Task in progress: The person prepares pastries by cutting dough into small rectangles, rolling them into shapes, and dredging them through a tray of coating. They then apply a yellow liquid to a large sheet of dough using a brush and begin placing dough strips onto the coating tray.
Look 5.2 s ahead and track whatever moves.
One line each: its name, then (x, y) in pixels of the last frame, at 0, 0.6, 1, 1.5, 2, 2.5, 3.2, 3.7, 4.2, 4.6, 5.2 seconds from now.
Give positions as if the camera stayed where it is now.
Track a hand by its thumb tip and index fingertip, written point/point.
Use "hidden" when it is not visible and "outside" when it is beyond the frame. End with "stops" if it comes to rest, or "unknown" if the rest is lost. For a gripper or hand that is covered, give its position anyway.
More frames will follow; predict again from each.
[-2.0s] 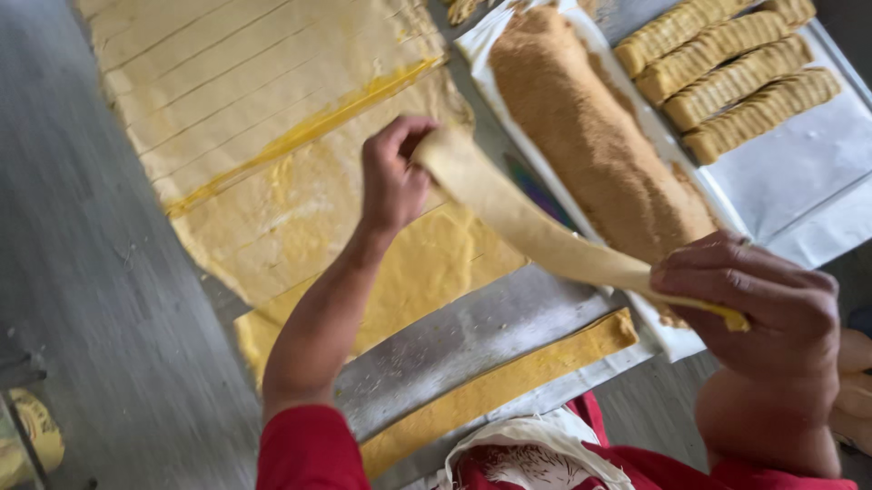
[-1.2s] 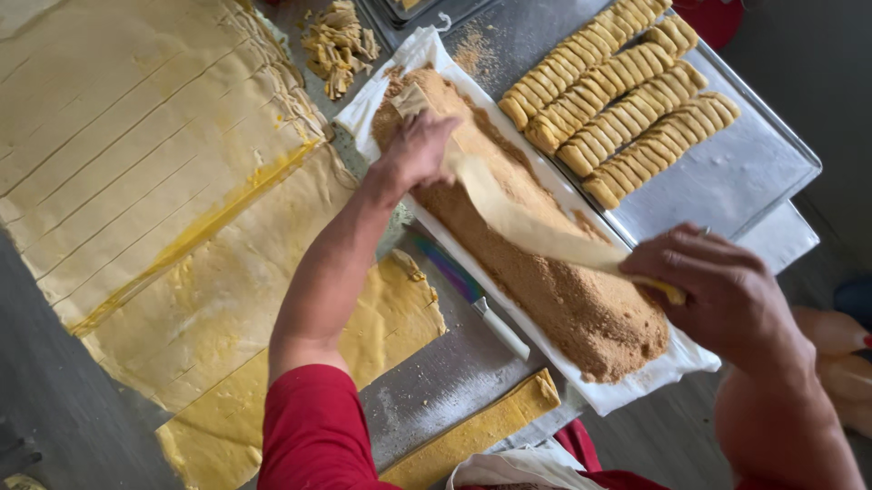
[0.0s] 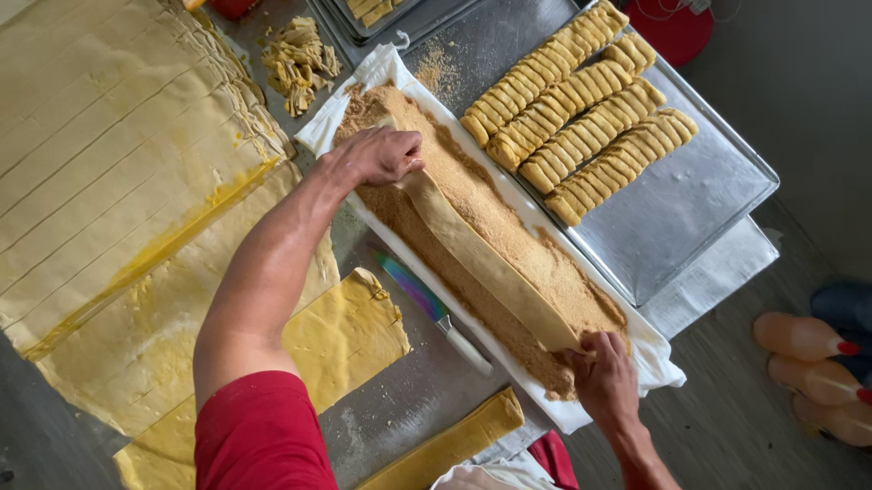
long dough strip: (480, 261) (472, 306) (398, 395) (421, 406) (422, 409) (421, 413) (422, 421) (428, 460) stops
long dough strip: (316, 316) (316, 316) (316, 316) (316, 316) (316, 316) (316, 316) (292, 312) (313, 320) (284, 480) outside (461, 232)
left hand: (417, 174)/(405, 165) (371, 380)/(356, 374) outside (385, 489)/(367, 474) outside outside outside outside (236, 417)/(226, 385) (157, 481)/(170, 461) (341, 120)/(355, 106)
right hand: (571, 351)/(583, 344) (560, 391)/(561, 370) (484, 421)/(479, 406) (509, 426)/(510, 419) (492, 448)/(464, 414) outside (375, 279)/(377, 250) (371, 264)/(377, 249) outside outside (516, 422)/(517, 390)

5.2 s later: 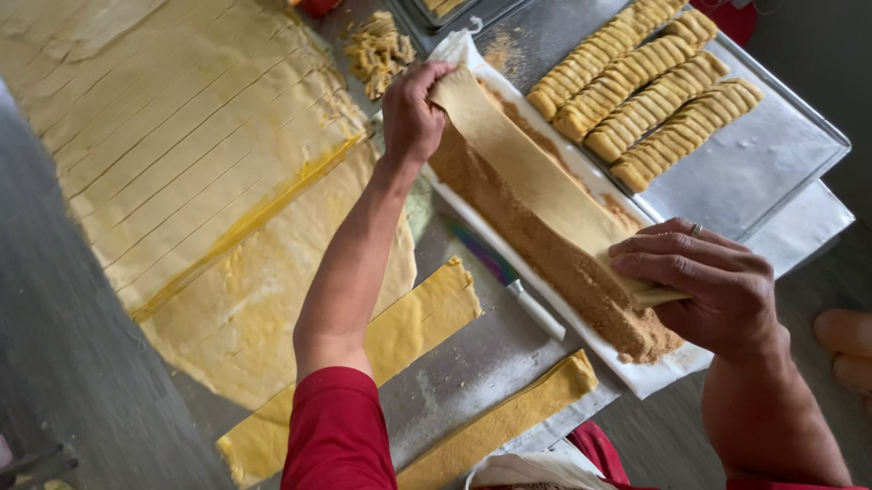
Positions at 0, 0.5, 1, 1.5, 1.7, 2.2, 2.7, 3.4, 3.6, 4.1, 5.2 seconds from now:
long dough strip: (538, 184) (550, 219) (539, 222) (546, 234) (573, 237) (450, 397) (456, 414) (467, 408) (443, 421) (448, 418) (471, 422)
long dough strip: (402, 324) (402, 324) (402, 324) (402, 324) (402, 324) (402, 324) (402, 324) (402, 324) (402, 324) (402, 324) (345, 314)
left hand: (439, 87)/(453, 74) (506, 202)/(505, 158) (464, 152)/(480, 138) (469, 174)/(458, 172) (472, 209)/(468, 203) (360, 461)/(350, 456) (410, 475)/(384, 461) (470, 447)/(438, 411) (345, 464)/(315, 462) outside outside
right hand: (617, 291)/(618, 263) (678, 313)/(672, 295) (640, 330)/(648, 312) (643, 314)/(650, 309) (643, 292)/(650, 281) (545, 365)/(544, 349) (572, 400)/(563, 384) (567, 379)/(539, 348) (527, 417)/(502, 372) (391, 489)/(360, 475) (418, 257)/(426, 235)

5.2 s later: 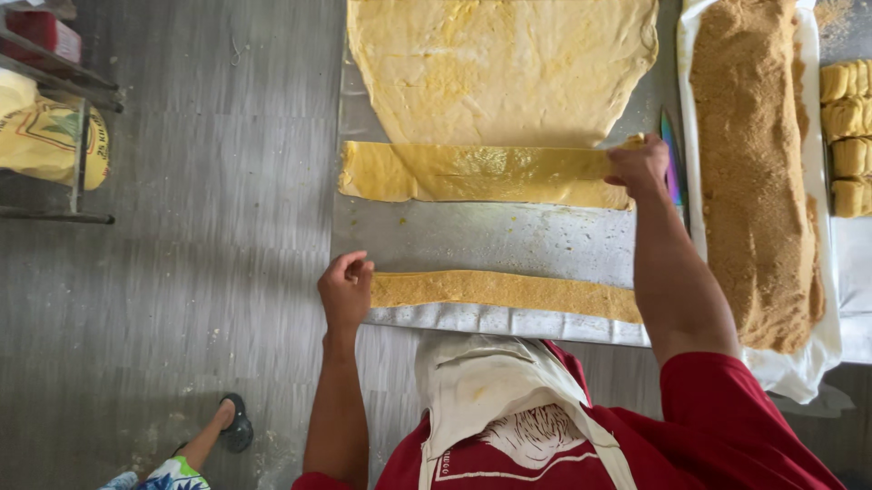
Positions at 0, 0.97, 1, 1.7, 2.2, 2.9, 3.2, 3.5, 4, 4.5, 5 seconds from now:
long dough strip: (490, 163) (615, 246) (634, 244) (857, 111) (770, 167) (760, 162) (768, 154) (798, 145) (790, 155) (760, 161) (751, 149)
narrow dough edge strip: (490, 193) (585, 192) (595, 191) (650, 133) (629, 156) (608, 160) (615, 156) (602, 159) stops
left hand: (370, 266)/(364, 256) (502, 140)/(520, 129) (519, 129)/(538, 117) outside (774, 40)/(795, 33) (705, 86)/(716, 61) (665, 64)/(667, 54) (657, 81)/(675, 33) (796, 51)/(791, 52) (756, 18)/(781, 2) (771, 50)/(777, 30)
right hand: (611, 154)/(628, 142) (774, 305)/(780, 294) (802, 299)/(811, 287) outside (815, 272)/(809, 247) (792, 77)/(798, 67) (833, 72)/(839, 65) (847, 83)/(856, 71) (851, 99)/(856, 79) (849, 57)/(850, 45) (817, 92)/(825, 68)

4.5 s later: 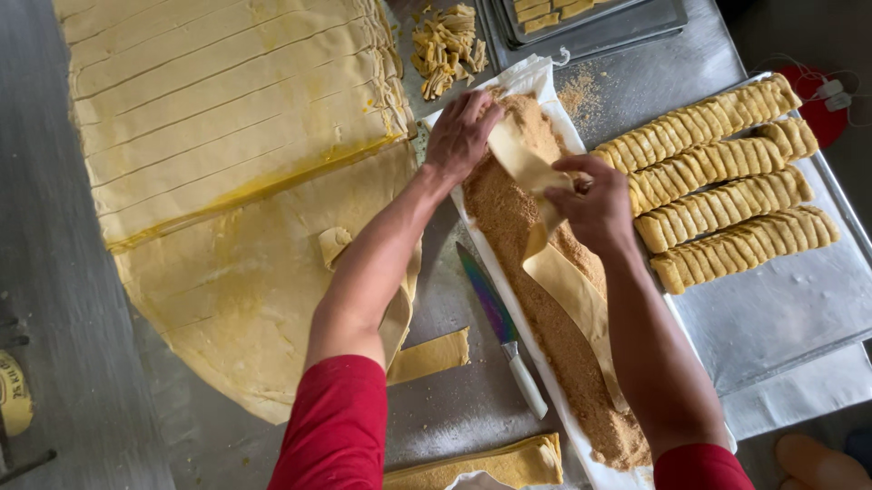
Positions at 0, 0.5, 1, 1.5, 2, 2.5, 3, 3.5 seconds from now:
long dough strip: (549, 263) (537, 250) (558, 256) (536, 253) (517, 239) (529, 248) (543, 263) (544, 287)
left hand: (488, 128)/(500, 109) (511, 157)/(514, 129) (510, 145)/(512, 136) (475, 83)/(484, 82) (433, 105)/(436, 108) (449, 132)/(455, 130) (424, 167)/(426, 168) (433, 179)/(435, 180)
right hand: (548, 191)/(550, 172) (543, 222)/(543, 192) (560, 215)/(580, 182) (526, 195)/(538, 153) (494, 208)/(512, 156) (573, 288)/(587, 265) (620, 348)/(635, 337) (621, 360)/(623, 356)

